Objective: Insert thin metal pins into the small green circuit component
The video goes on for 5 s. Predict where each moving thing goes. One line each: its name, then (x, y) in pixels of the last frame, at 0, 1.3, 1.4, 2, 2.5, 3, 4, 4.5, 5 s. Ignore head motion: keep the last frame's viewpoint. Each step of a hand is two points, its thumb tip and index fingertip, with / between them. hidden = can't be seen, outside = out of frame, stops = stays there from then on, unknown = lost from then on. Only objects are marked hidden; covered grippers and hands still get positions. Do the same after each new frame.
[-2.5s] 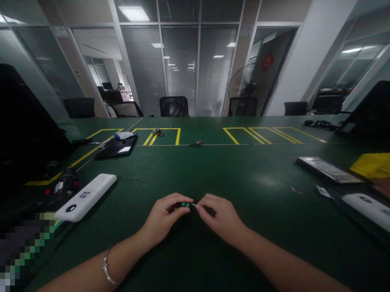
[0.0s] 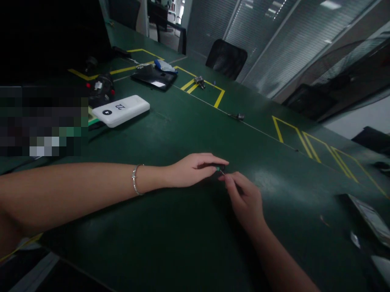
small green circuit component: (218, 170) (216, 172) (216, 173) (216, 173) hidden hidden (227, 192) (227, 188) (227, 188)
thin metal pin: (222, 173) (223, 176) (222, 176) (227, 172) (230, 170) (228, 170) (218, 180) (220, 178) (221, 177)
small black plastic housing: hidden hidden hidden hidden hidden hidden (206, 184) (209, 176) (213, 178)
left hand: (216, 170)/(232, 164) (219, 180)/(232, 175) (220, 181)/(232, 175) (214, 175)/(223, 174) (210, 191)/(220, 193) (212, 185)/(225, 193) (210, 204)/(218, 181) (210, 188)/(219, 174) (213, 194)/(226, 180)
right hand: (226, 179)/(219, 181) (227, 180)/(220, 183) (226, 181)/(220, 184) (229, 178)/(223, 182) (232, 177)/(224, 176) (230, 178)/(222, 178) (216, 190)/(213, 182) (218, 186)/(216, 179) (220, 186)/(219, 177)

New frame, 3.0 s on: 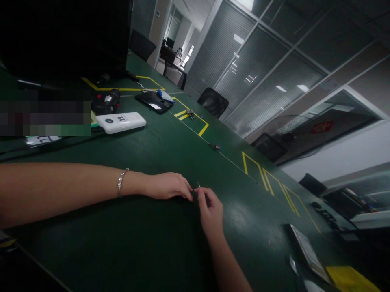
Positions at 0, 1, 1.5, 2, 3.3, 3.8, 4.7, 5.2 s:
small green circuit component: hidden (196, 204) (197, 200) (196, 199) (195, 197) (191, 193) (189, 186) (189, 178)
thin metal pin: (199, 185) (191, 194) (192, 192) (193, 189) (192, 194) (189, 193) (199, 193) (201, 188)
small black plastic housing: hidden (180, 194) (184, 188) (187, 189) (187, 187) (190, 186) (190, 181) (188, 175)
left hand: (185, 195)/(194, 203) (181, 212)/(190, 192) (184, 198)/(193, 187) (185, 203)/(197, 192) (190, 198)/(198, 189) (187, 197)/(197, 191) (189, 189)/(194, 187) (189, 184)/(194, 181)
right hand: (200, 191)/(194, 191) (188, 201)/(187, 195) (190, 198)/(190, 192) (191, 197)/(192, 189) (192, 198)/(191, 188) (190, 198)/(187, 188) (196, 195)/(193, 189) (202, 193)/(195, 186)

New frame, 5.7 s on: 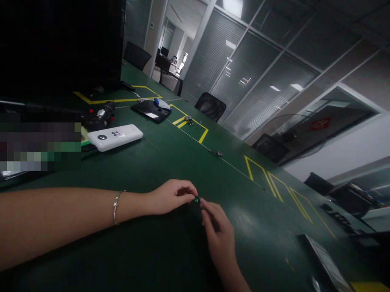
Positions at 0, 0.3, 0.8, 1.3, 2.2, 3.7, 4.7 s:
left hand: (195, 198)/(200, 198) (194, 196)/(197, 197) (196, 205)/(199, 201) (194, 204)/(199, 202) (195, 205)/(200, 202) (195, 200)/(198, 195) (196, 198)/(201, 189)

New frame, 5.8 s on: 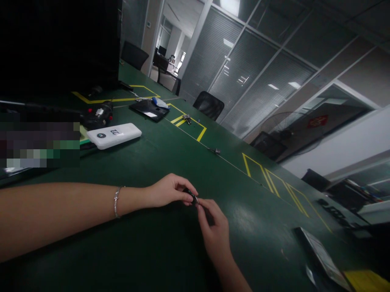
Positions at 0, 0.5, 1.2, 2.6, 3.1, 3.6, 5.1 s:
small green circuit component: (191, 195) (191, 190) hidden (197, 219) (200, 206) (198, 211) (199, 210)
thin metal pin: (197, 200) (198, 199) (198, 199) (193, 204) (215, 200) (209, 201) hidden
small black plastic housing: hidden hidden hidden (184, 211) (192, 200) (192, 205) (195, 203)
left hand: (194, 202)/(199, 196) (194, 195)/(195, 189) (189, 216)/(189, 221) (186, 231)/(193, 212) (192, 214)/(199, 196) (193, 222)/(200, 204) (198, 213)/(201, 203)
right hand: (200, 208)/(194, 203) (201, 208)/(196, 202) (201, 207)/(196, 203) (192, 224)/(192, 214) (200, 210)/(208, 206) (196, 214)/(202, 211) (197, 215)/(199, 207)

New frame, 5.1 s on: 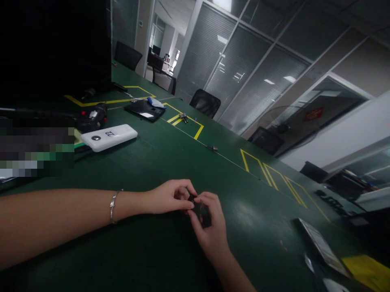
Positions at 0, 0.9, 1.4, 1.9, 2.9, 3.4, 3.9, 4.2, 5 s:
small green circuit component: (196, 206) (195, 205) (195, 206) (194, 205) (191, 201) (191, 195) stops
thin metal pin: hidden hidden hidden hidden (189, 192) (199, 195) (208, 197) (205, 197) (198, 199)
left hand: (195, 209)/(198, 199) (194, 211)/(197, 201) (194, 210)/(196, 199) (192, 208)/(197, 200) (190, 207)/(198, 200) (191, 201)/(198, 196) (195, 198)/(203, 194) (195, 197)/(202, 194) (196, 201)/(202, 197)
right hand: (195, 211)/(195, 203) (194, 212)/(194, 205) (194, 211)/(195, 205) (194, 211)/(193, 203) (195, 209)/(193, 201) (198, 207)/(198, 198) (211, 201)/(202, 207) (209, 199)/(201, 209) (202, 202)/(198, 211)

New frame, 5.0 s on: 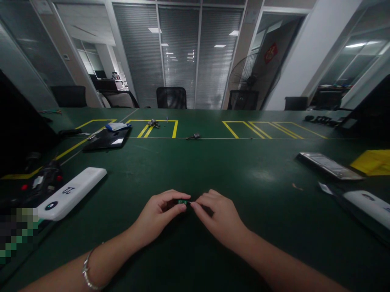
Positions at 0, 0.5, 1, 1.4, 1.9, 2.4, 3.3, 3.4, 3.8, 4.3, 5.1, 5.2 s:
small green circuit component: (182, 203) (182, 204) (182, 203) (179, 199) (183, 200) (182, 204) hidden hidden hidden hidden (196, 217) (196, 218)
thin metal pin: (190, 203) (189, 205) (189, 205) (191, 200) (190, 201) (189, 203) (193, 195) (193, 196) (189, 206) (188, 214) (188, 210) (187, 210)
left hand: (186, 207)/(192, 199) (186, 209)/(192, 201) (186, 207)/(191, 198) (185, 203)/(181, 194) (183, 203)/(193, 193) (184, 207)/(192, 201) (191, 220)/(199, 223) (191, 222)/(199, 230) (188, 211)/(191, 218) (197, 240)/(187, 219) (191, 229)/(195, 208) (191, 230)/(195, 211)
right hand: (194, 204)/(196, 215) (194, 207)/(196, 218) (193, 206)/(195, 217) (196, 203)/(193, 209) (196, 202)/(195, 212) (194, 203)/(196, 214) (199, 197)/(196, 208) (198, 198)/(196, 208) (195, 210)/(191, 212) (195, 231)/(191, 219) stops

